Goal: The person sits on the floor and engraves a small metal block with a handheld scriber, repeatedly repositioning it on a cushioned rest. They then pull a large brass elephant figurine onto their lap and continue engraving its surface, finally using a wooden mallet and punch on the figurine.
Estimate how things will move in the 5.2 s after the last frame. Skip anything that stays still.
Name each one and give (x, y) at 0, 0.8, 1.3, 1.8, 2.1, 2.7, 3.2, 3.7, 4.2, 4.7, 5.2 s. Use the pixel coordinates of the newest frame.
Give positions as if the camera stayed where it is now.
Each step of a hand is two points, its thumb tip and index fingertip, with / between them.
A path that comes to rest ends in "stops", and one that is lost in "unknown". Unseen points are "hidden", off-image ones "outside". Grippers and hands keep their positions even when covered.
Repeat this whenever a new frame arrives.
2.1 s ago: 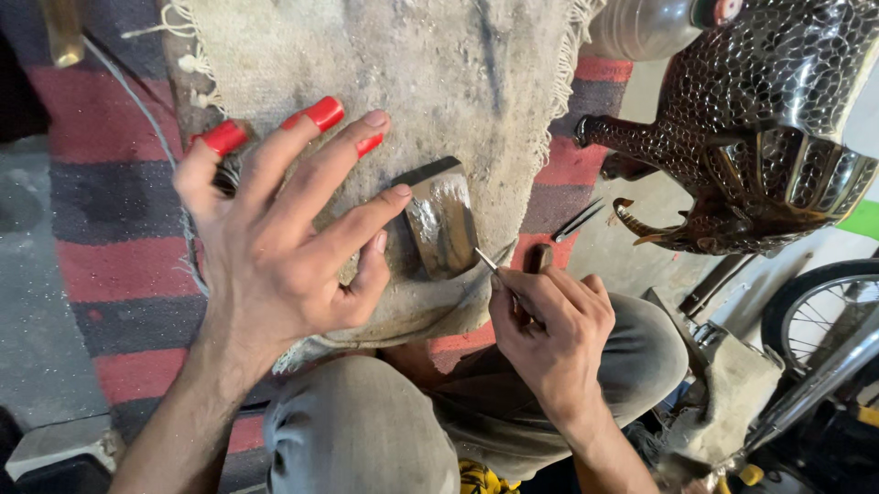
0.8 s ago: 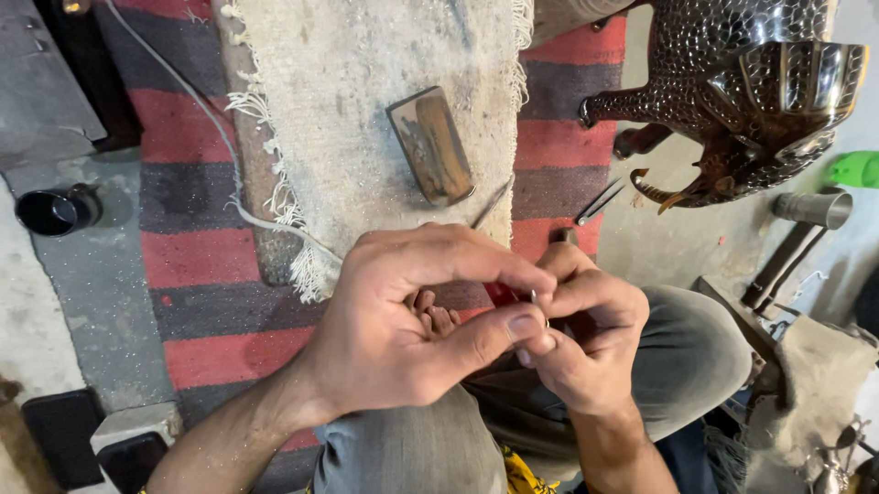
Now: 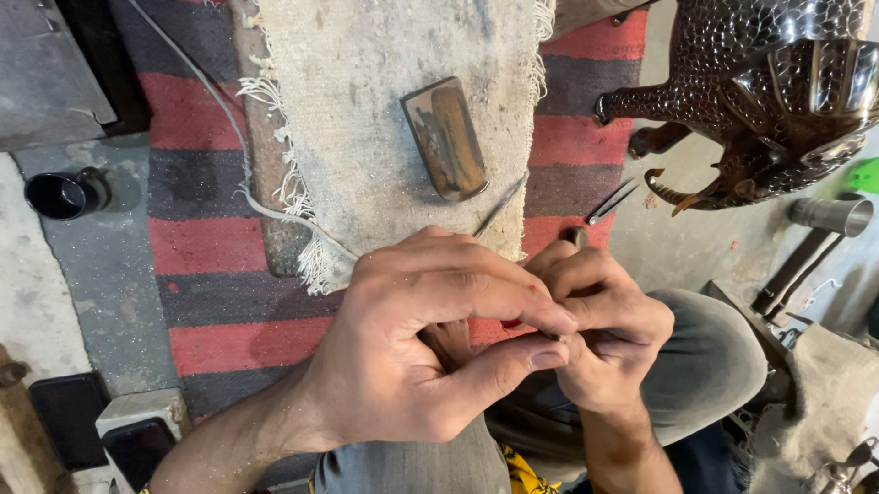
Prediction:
small chisel with wooden handle: (377, 334) (197, 340) (200, 348) stops
small chisel with black handle: (286, 388) (286, 388) (296, 396) (282, 293) (451, 232) (463, 263) (470, 273) (520, 217) (500, 217) (497, 198) (501, 186)
left hand: (550, 356)/(555, 324) (139, 299)/(151, 316) (300, 395)/(293, 373) (296, 330)/(258, 326) (425, 292)/(431, 265) (445, 272)/(441, 243) (444, 260)/(450, 241) (414, 143)/(394, 91) (418, 167)/(405, 101) (424, 174)/(409, 99) (421, 177)/(412, 101)
right hand: (556, 351)/(548, 316) (507, 267)/(522, 245) (522, 262)/(523, 265) (400, 320)/(383, 289) (453, 254)/(450, 225) (449, 287)/(463, 254) (478, 303)/(472, 263) (517, 217)/(514, 192) (499, 191)/(474, 168) (493, 177)/(467, 149) (492, 165)/(466, 135)

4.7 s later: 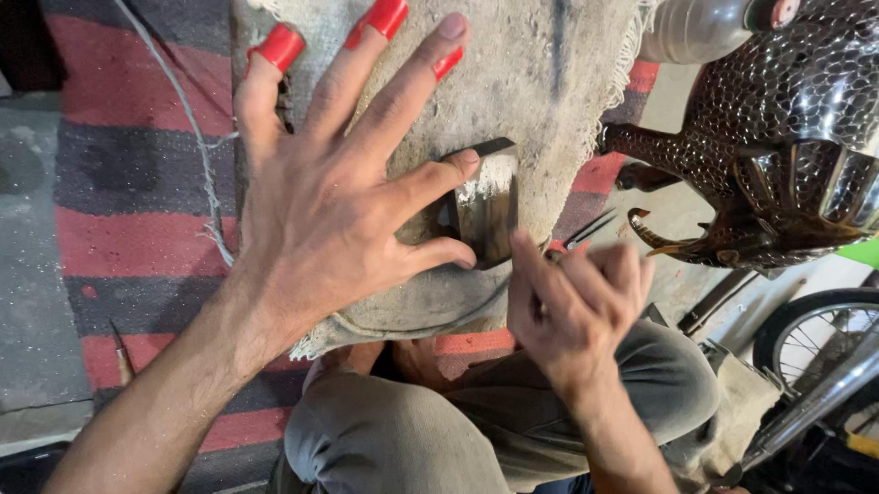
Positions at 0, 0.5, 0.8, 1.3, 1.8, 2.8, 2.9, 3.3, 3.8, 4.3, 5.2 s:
small chisel with black handle: (533, 285) (540, 273) (536, 308) (532, 307) (533, 299) (536, 267) stops
left hand: (464, 262)/(464, 175) (457, 261)/(464, 175) (461, 262)/(462, 174) (456, 258)/(459, 175) (457, 262)/(460, 175) (453, 259)/(459, 171) stops
right hand: (530, 257)/(514, 233) (532, 245)/(516, 219) (530, 281)/(514, 254) (531, 276)/(510, 251) (531, 268)/(513, 244) (530, 246)/(515, 220) (530, 242)/(518, 218) (530, 241)/(515, 217) (528, 246)/(516, 217) (528, 245)/(517, 217) (527, 238)/(518, 214)

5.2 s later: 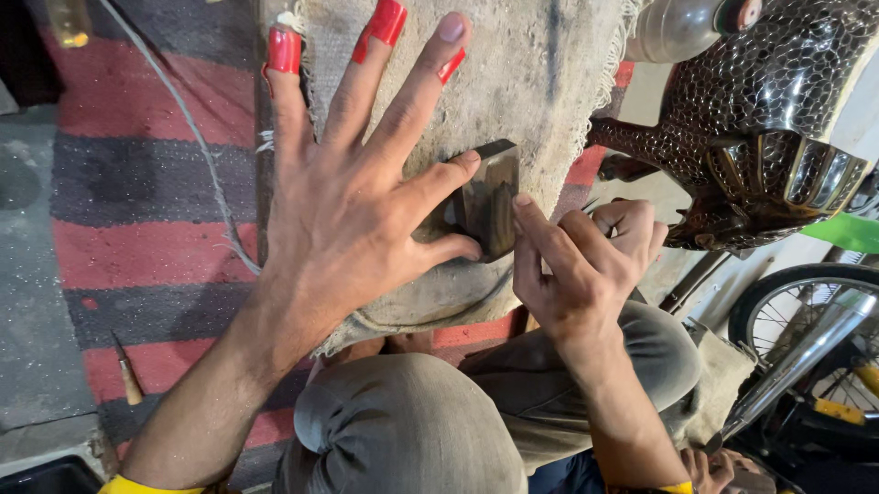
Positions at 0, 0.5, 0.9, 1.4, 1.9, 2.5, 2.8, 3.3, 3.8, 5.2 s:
small chisel with black handle: (541, 255) (542, 261) (542, 259) (542, 257) (542, 259) (540, 295) (542, 259) stops
right hand: (529, 232)/(521, 211) (526, 235)/(518, 216) (528, 234)/(519, 211) (529, 230)/(523, 210) (530, 236)/(522, 215) (530, 267)/(519, 244) (527, 236)/(522, 216) stops

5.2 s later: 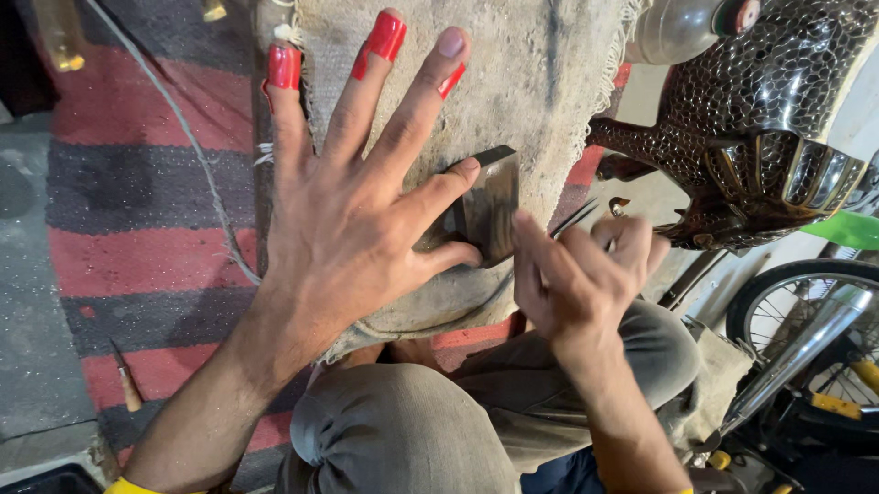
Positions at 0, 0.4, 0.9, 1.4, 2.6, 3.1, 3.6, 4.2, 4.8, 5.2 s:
small chisel with black handle: (540, 269) (538, 311) (556, 302) (557, 290) (611, 479) (559, 398) (569, 357) (542, 294) (537, 255) (536, 268)
left hand: (459, 263)/(463, 181) (460, 268)/(465, 180) (446, 323)/(416, 277) outside/(449, 459) outside (555, 424)/(571, 408) (567, 337)/(560, 325) (466, 242)/(459, 187) (473, 237)/(449, 191) (466, 250)/(444, 192)
right hand: (526, 243)/(521, 224) (526, 287)/(519, 269) (548, 269)/(548, 261) (546, 265)/(546, 252) (595, 477)/(589, 439) (542, 399)/(554, 377) (547, 339)/(562, 331) (524, 280)/(532, 268) (520, 242)/(528, 230) (518, 249)/(524, 236)

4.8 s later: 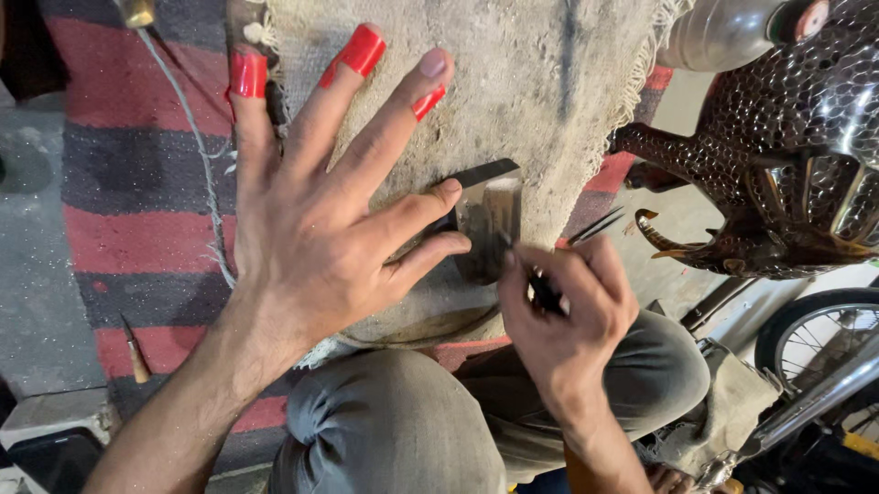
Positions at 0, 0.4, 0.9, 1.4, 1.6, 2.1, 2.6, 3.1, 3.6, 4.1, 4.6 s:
small chisel with black handle: (534, 279) (531, 292) (532, 279) (527, 268) (526, 302) (527, 310) (526, 309) (531, 308) (532, 302) stops
left hand: (463, 257)/(439, 206) (456, 269)/(434, 206) (459, 271)/(441, 206) (454, 269)/(432, 210) stops
right hand: (518, 262)/(526, 252) (515, 269)/(521, 258) (516, 258)/(525, 248) (516, 252)/(520, 244) (513, 279)/(518, 272) (511, 280)/(516, 274) (510, 284)/(516, 278) (514, 282)/(517, 277) (512, 275)/(516, 275) (510, 270)/(514, 270) (511, 265)/(519, 269)

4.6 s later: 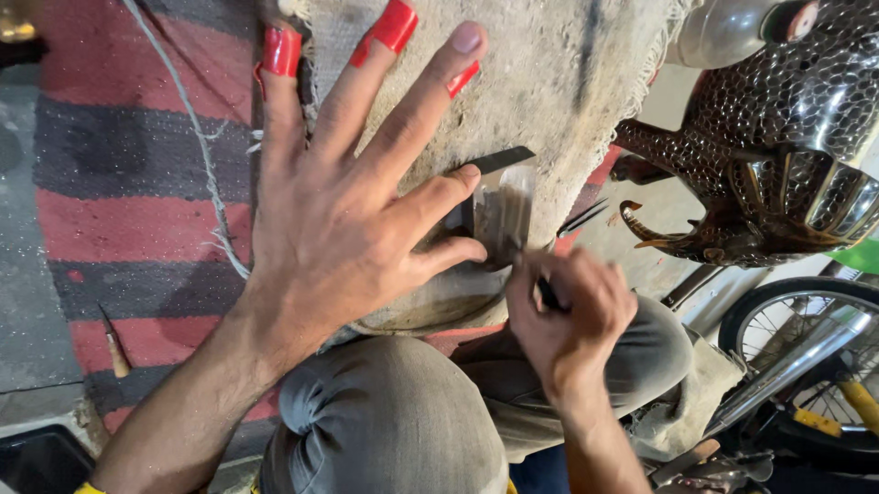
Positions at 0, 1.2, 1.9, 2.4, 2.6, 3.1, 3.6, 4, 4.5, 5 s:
small chisel with black handle: (543, 285) (544, 272) (565, 304) (578, 280) (586, 319) outside outside outside (571, 389) (547, 316)
left hand: (468, 257)/(453, 192) (473, 257)/(460, 188) (477, 263)/(512, 158) (484, 256)/(486, 171) (514, 339)/(503, 288) outside outside outside (597, 479)/(589, 452) (463, 252)/(475, 210)
right hand: (524, 251)/(535, 255) (526, 249)/(529, 249) (548, 268)/(553, 267) (562, 262)/(569, 264) (571, 305)/(578, 301) (588, 493)/(605, 463) outside outside/(612, 482) (571, 439)/(569, 417) (531, 300)/(542, 289)

